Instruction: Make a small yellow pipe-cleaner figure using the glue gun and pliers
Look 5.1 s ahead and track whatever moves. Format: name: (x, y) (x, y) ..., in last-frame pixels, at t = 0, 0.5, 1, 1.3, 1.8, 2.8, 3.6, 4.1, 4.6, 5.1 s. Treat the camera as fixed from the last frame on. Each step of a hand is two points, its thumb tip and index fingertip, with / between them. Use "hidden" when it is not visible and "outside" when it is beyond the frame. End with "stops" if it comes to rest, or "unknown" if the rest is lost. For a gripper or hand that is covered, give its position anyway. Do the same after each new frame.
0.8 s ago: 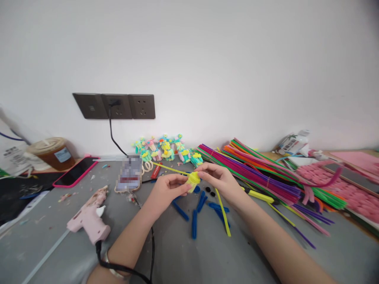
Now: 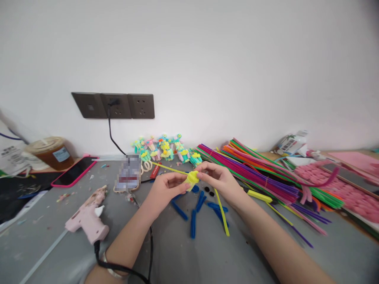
right hand: (196, 173)/(195, 174) (195, 174)/(195, 176) (195, 174)/(196, 176) (195, 174)/(196, 177) (195, 174)/(195, 176) (194, 174)/(194, 176) (195, 175)/(196, 178) (195, 174)/(196, 178) (198, 170)/(197, 170) (200, 167)/(199, 166)

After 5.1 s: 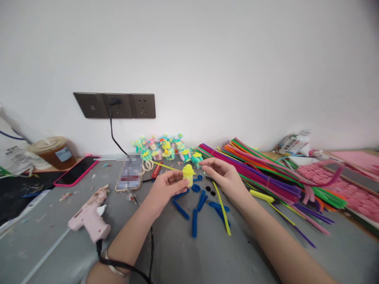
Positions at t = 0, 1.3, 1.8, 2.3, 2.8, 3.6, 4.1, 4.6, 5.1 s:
yellow pipe-cleaner figure: (188, 175) (193, 179) stops
right hand: (202, 166)/(200, 166) (197, 175)/(197, 176) stops

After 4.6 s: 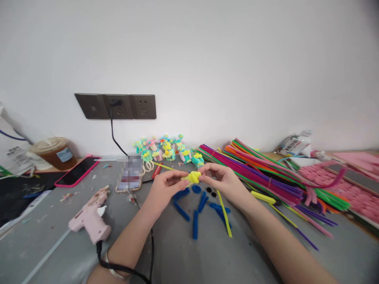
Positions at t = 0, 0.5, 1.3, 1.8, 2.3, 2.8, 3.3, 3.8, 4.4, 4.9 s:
yellow pipe-cleaner figure: (194, 178) (194, 179) (179, 169) (171, 163) (161, 158) (155, 156) (163, 158) (193, 182) stops
left hand: (193, 181)/(190, 175) (192, 181)/(190, 175) (183, 172)/(176, 166) (176, 167)/(166, 163) (168, 164)/(155, 174) (163, 161)/(150, 175) (169, 165)/(156, 176) (196, 187)/(180, 186) stops
right hand: (197, 176)/(197, 175) (197, 176)/(197, 176) (200, 169)/(197, 164) (208, 161)/(212, 175) (202, 175)/(200, 177) (197, 175)/(194, 177) (201, 179)/(201, 180) (202, 174)/(204, 176) (200, 173)/(203, 176) (199, 173)/(202, 175)

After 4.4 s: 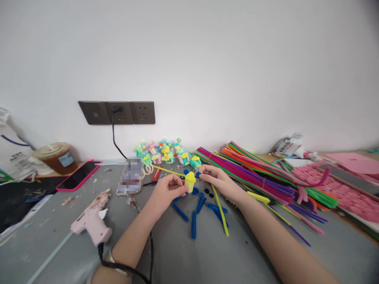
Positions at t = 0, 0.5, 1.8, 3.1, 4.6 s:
yellow pipe-cleaner figure: (189, 182) (189, 182) (185, 180) (180, 176) (190, 197)
curled blue pipe-cleaner piece: (198, 174) (196, 174) (202, 181) (199, 184) (194, 182)
left hand: (194, 189)/(182, 187) (194, 188)/(181, 186) (192, 185)/(187, 180) (185, 177)/(185, 174) (188, 202)/(185, 202)
right hand: (198, 174)/(200, 178) (196, 175)/(200, 177) (204, 181)/(206, 184) (202, 184)/(200, 184) (205, 188)/(207, 188)

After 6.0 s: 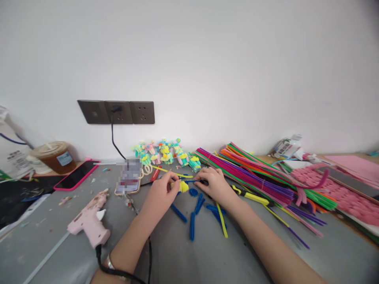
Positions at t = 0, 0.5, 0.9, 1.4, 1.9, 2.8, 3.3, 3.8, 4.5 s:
yellow pipe-cleaner figure: (183, 187) (186, 195) (190, 196) (185, 187) stops
pink hot glue gun: (89, 222) (89, 222) (89, 222) (89, 222) (89, 222) (109, 179) (218, 204) (223, 215) (223, 214)
curled blue pipe-cleaner piece: (191, 181) (186, 191) (181, 201) (174, 216) (175, 217) stops
short folded blue pipe cleaner: (179, 214) (182, 217) (194, 211) (192, 205) (190, 200) stops
left hand: (178, 182)/(178, 182) (183, 212)/(184, 207) (189, 206)/(192, 211) (165, 176)/(169, 178) (169, 180)/(172, 184) (176, 181)/(174, 176) (174, 188)/(176, 191) (188, 255)/(187, 223) (167, 223)/(169, 222)
right hand: (196, 182)/(195, 183) (201, 172)/(200, 173) (202, 170)/(201, 171) (183, 210)/(185, 213) (129, 226)/(129, 223) (106, 193)/(114, 179) (216, 207)/(209, 213) (220, 221)/(212, 229) (222, 221)/(212, 227)

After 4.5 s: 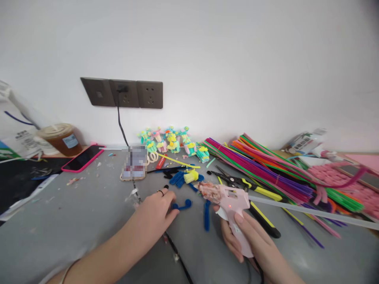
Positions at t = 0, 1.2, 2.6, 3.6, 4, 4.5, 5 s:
pink hot glue gun: (232, 205) (214, 180) (231, 192) (231, 209) stops
curled blue pipe-cleaner piece: (182, 206) (194, 198) (187, 210) (189, 205) stops
left hand: (171, 209)/(173, 208) (196, 202)/(192, 207) (175, 210)/(181, 211) (199, 252)/(193, 216) (196, 247)/(193, 216) (193, 246)/(193, 216) (192, 247)/(193, 217)
right hand: (231, 212)/(218, 217) (193, 189)/(201, 201) (229, 196)/(240, 226) (227, 214)/(245, 251) (225, 214)/(240, 246) (228, 215)/(239, 242) (227, 215)/(242, 244)

